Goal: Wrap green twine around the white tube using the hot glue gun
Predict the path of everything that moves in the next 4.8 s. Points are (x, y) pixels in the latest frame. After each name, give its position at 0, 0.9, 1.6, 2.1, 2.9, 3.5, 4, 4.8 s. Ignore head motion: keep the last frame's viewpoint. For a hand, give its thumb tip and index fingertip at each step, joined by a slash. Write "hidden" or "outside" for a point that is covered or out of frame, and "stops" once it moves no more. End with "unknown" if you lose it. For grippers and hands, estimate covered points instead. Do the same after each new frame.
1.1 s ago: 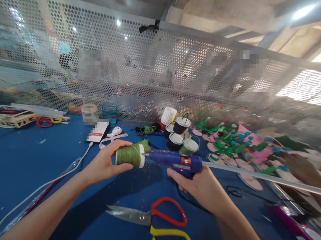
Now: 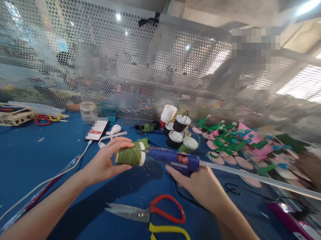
blue hot glue gun: (177, 160) (174, 163) (175, 157) (174, 156) (173, 164) (174, 157) (171, 155) (171, 162)
right hand: (172, 170)/(165, 167) (169, 170)/(165, 173) (171, 163)/(167, 166) (172, 163)/(167, 166) (169, 169)/(167, 172) (172, 163)/(167, 167) (168, 162)/(167, 166) (168, 169)/(166, 171)

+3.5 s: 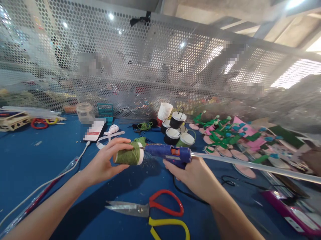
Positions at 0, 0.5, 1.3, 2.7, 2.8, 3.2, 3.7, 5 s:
white tube wrapped in green twine: (129, 155) (130, 155) (127, 151) (126, 147) (128, 150) (134, 161) (139, 171) (136, 166)
blue hot glue gun: (170, 153) (168, 152) (167, 158) (164, 160) (164, 161) hidden hidden (161, 164)
left hand: (126, 161)/(133, 148) (126, 161)/(133, 148) (127, 158)/(127, 142) (126, 155)/(126, 140) (127, 158)/(129, 144) (131, 169)/(140, 156) (130, 177)/(143, 165) (132, 175)/(137, 157)
right hand: (168, 159)/(164, 163) (165, 158)/(164, 162) (164, 165)/(163, 167) (163, 163)/(167, 167) (165, 163)/(169, 166) (142, 154)/(144, 153) (149, 143)/(134, 155) (145, 148)/(143, 148)

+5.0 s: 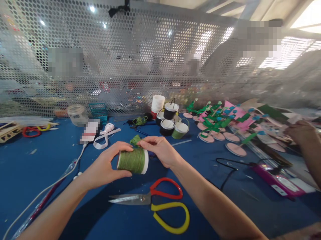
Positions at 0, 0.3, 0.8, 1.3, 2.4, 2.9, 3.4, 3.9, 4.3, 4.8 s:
white tube wrapped in green twine: (133, 161) (134, 159) (134, 154) (129, 152) (128, 153) (136, 165) (139, 170) (131, 154) (129, 150) (126, 150)
blue hot glue gun: (152, 154) (152, 154) (152, 154) (152, 154) (152, 154) (157, 153) (160, 153) (162, 152) (162, 148) (171, 140)
loose bundle of green twine: (135, 141) (136, 140) (134, 140) (133, 140) (135, 117) stops
left hand: (130, 170)/(132, 152) (130, 166)/(133, 152) (134, 161)/(129, 143) (131, 158)/(128, 145) (130, 159)/(127, 143) (136, 171)/(137, 154) (138, 177)/(143, 155) (134, 160)/(132, 144) (130, 158)/(128, 140) (129, 155)/(128, 142)
right hand: (139, 142)/(138, 143) (139, 141)/(138, 143) (139, 144)/(139, 145) (135, 135)/(134, 137) (143, 137)/(143, 152) (139, 143)/(139, 148) (130, 151)/(132, 153) (167, 152)/(166, 150) (168, 156)/(167, 149) (163, 148)/(162, 155)

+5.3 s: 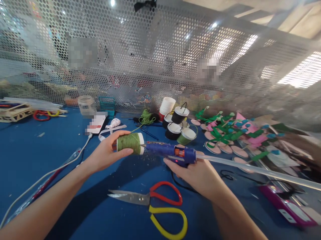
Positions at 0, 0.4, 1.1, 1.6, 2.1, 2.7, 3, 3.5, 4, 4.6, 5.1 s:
blue hot glue gun: (173, 153) (173, 153) (174, 152) (174, 149) (172, 155) (174, 147) (174, 148) (173, 147) (173, 150) (174, 149) (169, 146)
left hand: (133, 150)/(131, 134) (133, 150)/(132, 134) (132, 152)/(133, 136) (131, 153)/(135, 138) (132, 151)/(133, 135) (130, 154)/(137, 143) (129, 153)/(136, 143) (128, 153)/(136, 145) (128, 153)/(136, 143) (128, 153)/(136, 145) (127, 154)/(138, 147)
right hand: (168, 157)/(166, 160) (169, 156)/(167, 160) (168, 155)/(167, 160) (170, 153)/(167, 158) (169, 158)/(170, 164) (171, 151)/(168, 157) (172, 152)/(168, 157) (172, 150)/(169, 156) (171, 153)/(170, 159) (173, 153)/(169, 158) (171, 150)/(165, 153)

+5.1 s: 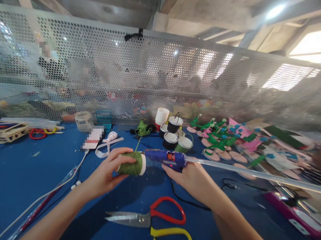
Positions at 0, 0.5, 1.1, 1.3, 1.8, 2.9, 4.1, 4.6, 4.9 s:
white tube wrapped in green twine: (132, 164) (128, 159) (128, 158) (128, 158) (128, 158) (132, 162) (134, 166) (135, 169) (135, 173)
blue hot glue gun: (167, 159) (168, 165) (165, 169) (166, 169) (168, 164) (166, 156) (168, 170) stops
left hand: (125, 170)/(135, 162) (126, 166)/(131, 154) (128, 165)/(128, 150) (128, 165)/(127, 149) (127, 167)/(128, 150) (126, 168)/(134, 162) (127, 172)/(136, 164) (134, 174)/(134, 158) (135, 175)/(135, 163)
right hand: (169, 164)/(163, 167) (167, 169)/(167, 176) (167, 174)/(168, 181) (166, 174)/(165, 180) (165, 168)/(165, 177) (165, 163)/(164, 167) (137, 141)/(132, 154) (148, 146)/(149, 146) (149, 143)/(150, 144)

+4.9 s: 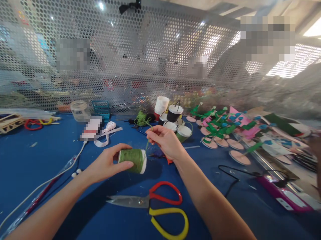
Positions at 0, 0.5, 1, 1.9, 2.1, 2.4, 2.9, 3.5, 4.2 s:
white tube wrapped in green twine: (133, 161) (136, 163) (136, 160) (138, 158) (136, 154) (137, 154) (137, 158) (140, 166) (141, 175)
loose bundle of green twine: (141, 119) (143, 118) (143, 118) (143, 118) (142, 118) (141, 118) (141, 118) (140, 122) (137, 130)
left hand: (133, 162)/(132, 151) (135, 170)/(136, 154) (133, 171)/(136, 152) (133, 165)/(139, 157) (130, 162)/(137, 153) (135, 168)/(135, 144) (136, 166)/(137, 148) (138, 173)/(140, 155) (140, 184)/(143, 161)
right hand: (147, 131)/(148, 133) (143, 133)/(146, 137) (140, 136)/(145, 140) (139, 137)/(142, 142) (146, 129)/(148, 143) (146, 144)/(149, 151) (148, 134)/(142, 137) (144, 107)/(138, 115) (133, 123)/(129, 126)

